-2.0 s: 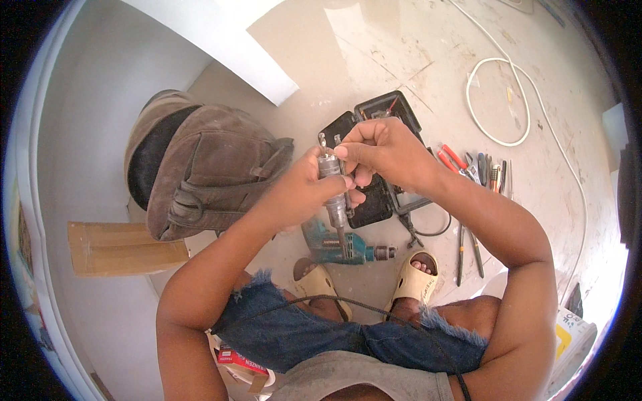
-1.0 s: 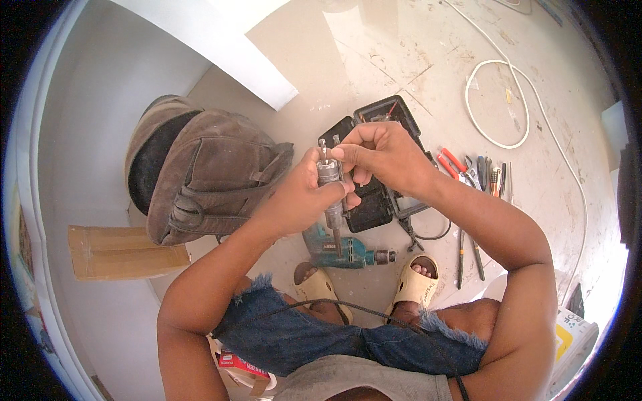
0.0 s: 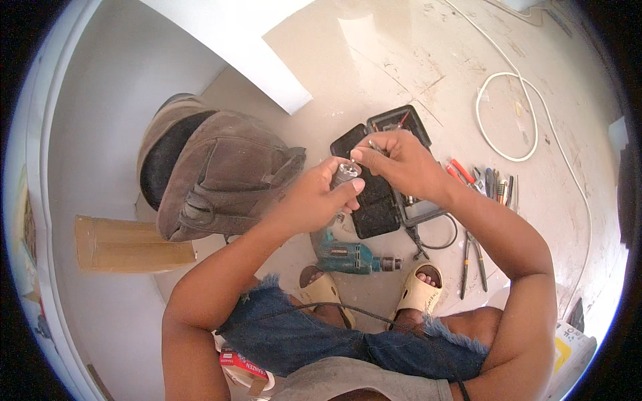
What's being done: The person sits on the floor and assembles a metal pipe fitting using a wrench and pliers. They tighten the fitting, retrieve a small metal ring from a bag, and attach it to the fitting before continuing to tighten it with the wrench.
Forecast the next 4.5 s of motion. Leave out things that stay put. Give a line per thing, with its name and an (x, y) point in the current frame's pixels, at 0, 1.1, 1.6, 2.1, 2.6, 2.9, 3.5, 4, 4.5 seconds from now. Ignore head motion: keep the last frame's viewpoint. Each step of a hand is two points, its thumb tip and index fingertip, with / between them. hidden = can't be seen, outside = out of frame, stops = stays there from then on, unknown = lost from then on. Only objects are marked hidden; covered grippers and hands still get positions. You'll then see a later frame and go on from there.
cylindrical metal fitting with shaft: (345, 177) (298, 157) (267, 87) (315, 144) (340, 166) (413, 127) (456, 140) (354, 160) (374, 179)
metal hex key: (379, 149) (437, 120) (431, 130) (451, 128) (413, 144) (417, 149) (422, 159) (427, 167) (427, 167)
pincers with black and yellow handles: (472, 261) (472, 261) (472, 261) (472, 261) (472, 261) (472, 261) (472, 261) (470, 257) (449, 168)
left hand: (360, 185)/(354, 174) (302, 125)/(301, 131) (269, 59)/(270, 62) (331, 120)/(327, 109) (341, 126)/(348, 135) (386, 99)/(407, 113) (437, 102)/(454, 118) (374, 150)/(364, 155) (396, 193)/(379, 186)
right hand: (357, 155)/(363, 166) (425, 125)/(421, 118) (420, 134)/(418, 133) (447, 133)/(444, 133) (416, 160)/(409, 138) (411, 136)/(413, 107) (459, 148)/(459, 128) (463, 272)/(478, 263) (438, 190)/(442, 156)

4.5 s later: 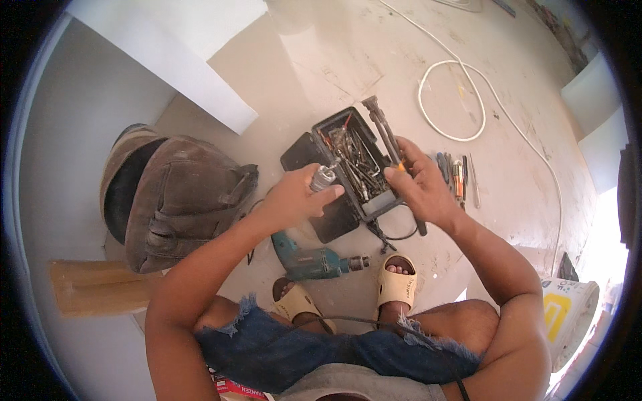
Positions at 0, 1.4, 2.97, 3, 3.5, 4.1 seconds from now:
cylindrical metal fitting with shaft: (322, 179) (322, 168) (306, 190) (310, 185) (301, 168) (312, 183)
pincers with black and yellow handles: (393, 155) (378, 149) (430, 244) stops
silver adjustable wrench: hidden hidden (445, 171) (450, 173) (385, 170) (367, 182)
left hand: (345, 188)/(329, 186) (344, 178)/(330, 176) (307, 149)/(315, 174) (310, 146)/(318, 171) (296, 129)/(315, 157) (324, 147)/(336, 177)
right hand: (386, 178)/(385, 146) (371, 165)/(366, 140) (448, 175)/(450, 174) (452, 173)/(453, 171) (374, 174)/(382, 179) (358, 192)/(373, 184)

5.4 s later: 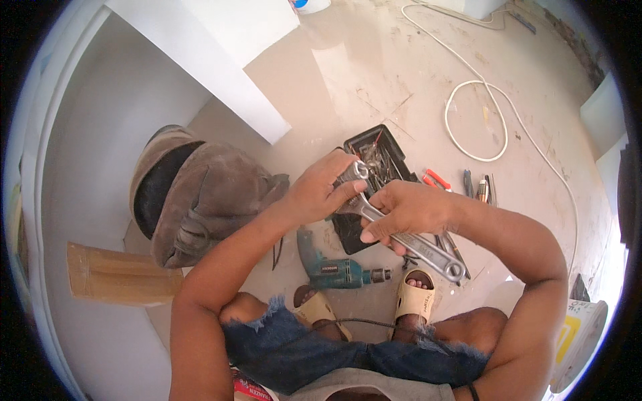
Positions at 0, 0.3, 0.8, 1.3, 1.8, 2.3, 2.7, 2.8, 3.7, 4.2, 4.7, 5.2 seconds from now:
cylindrical metal fitting with shaft: (351, 176) (360, 208) (326, 160) (316, 166) (346, 177) (349, 177) (349, 176) (349, 176) (351, 176) (338, 190) (344, 204) (340, 215)
silver adjustable wrench: (401, 235) (376, 229) (370, 217) (398, 191) (375, 214) (371, 205) (370, 207) (369, 200) (369, 208) (403, 182) (406, 186) (394, 196)
left hand: (361, 183)/(358, 165) (371, 218)/(367, 210) (311, 117)/(336, 135) (303, 127)/(318, 136) (338, 139)/(357, 159) (335, 143)/(354, 160) (338, 144)/(356, 162) (337, 147)/(355, 164) (341, 145)/(359, 164) (346, 150)/(360, 171) (367, 166)/(378, 191) (373, 179)/(378, 201)
right hand: (370, 236)/(380, 235) (397, 233)/(401, 221) (363, 206)/(371, 235) (371, 199)/(375, 216) (373, 213)/(361, 194) (368, 210)/(365, 193) (368, 212)/(363, 194) (368, 213)/(364, 193) (368, 211)/(365, 194) (407, 195)/(406, 183) (407, 199)/(405, 190) (386, 209)/(385, 202)

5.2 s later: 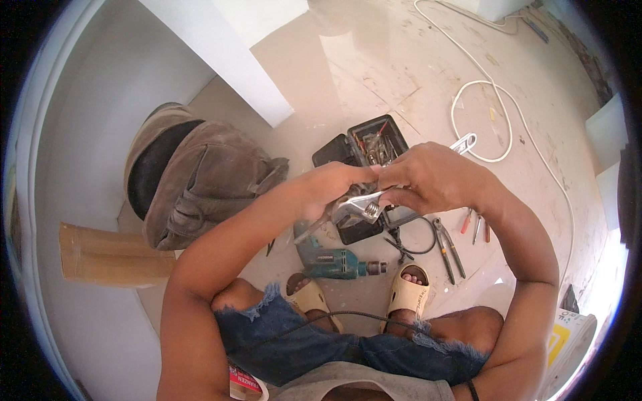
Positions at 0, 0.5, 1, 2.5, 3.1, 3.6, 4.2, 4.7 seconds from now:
cylindrical metal fitting with shaft: (341, 203) (339, 195) (306, 207) (253, 189) (273, 223) (264, 204) (247, 209) (258, 210)
silver adjustable wrench: (399, 187) (386, 192) (367, 193) (360, 158) (397, 173) stops
orange-handled snips: (444, 182) (444, 182) (444, 182) (444, 182) (444, 182) (442, 160) (395, 160) (395, 160)
bunch of screwdrivers and slim tools: (476, 219) (476, 219) (476, 219) (476, 219) (476, 219) (476, 219) (476, 219) (489, 164)
left hand: (377, 168)/(381, 191) (363, 151)/(367, 181) (332, 165)/(342, 182) (250, 142)/(257, 160) (253, 161)/(271, 183) (243, 144)/(263, 168) (225, 149)/(243, 168) (240, 154)/(257, 173)
right hand: (391, 200)/(389, 192) (375, 201)/(385, 189) (351, 240)/(366, 198) (359, 166)/(360, 169) (438, 144)/(441, 145) (429, 170)/(445, 163) (473, 205)/(498, 197) (461, 194)/(476, 187)

